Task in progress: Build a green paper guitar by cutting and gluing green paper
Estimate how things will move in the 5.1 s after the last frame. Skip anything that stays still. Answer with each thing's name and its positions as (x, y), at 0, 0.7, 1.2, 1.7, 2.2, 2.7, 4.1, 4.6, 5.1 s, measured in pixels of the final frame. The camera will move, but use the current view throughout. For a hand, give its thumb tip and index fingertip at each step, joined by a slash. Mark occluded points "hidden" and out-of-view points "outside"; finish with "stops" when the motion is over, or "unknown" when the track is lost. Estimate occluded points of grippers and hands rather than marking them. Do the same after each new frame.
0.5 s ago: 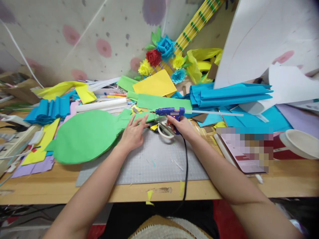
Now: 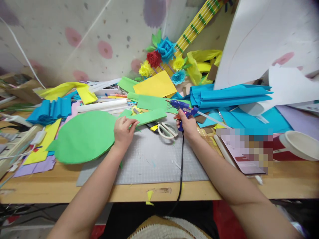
green paper guitar: (95, 134) (96, 133) (96, 133) (96, 133) (94, 132) (96, 131) (122, 121) (132, 113) (142, 105)
left hand: (137, 121)/(135, 122) (147, 122)/(146, 118) unknown
right hand: (179, 109)/(177, 117) (181, 109)/(178, 116) (180, 110)/(177, 118) (180, 111)/(178, 118) (179, 111)/(177, 119) (179, 112)/(180, 115) (159, 128)/(165, 127) unknown

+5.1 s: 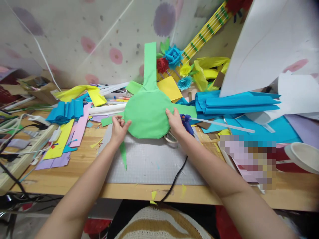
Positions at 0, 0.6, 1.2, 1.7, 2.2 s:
green paper guitar: (149, 110) (149, 105) (144, 111) (133, 127) (149, 90)
left hand: (130, 119)/(123, 117) (131, 130)/(128, 120) (110, 118)/(109, 119) (87, 110)/(93, 123) (139, 118)/(136, 125)
right hand: (165, 108)/(169, 105) (166, 104)/(167, 103) (165, 105)/(163, 104) (152, 116)/(150, 118) (174, 88)/(173, 85)

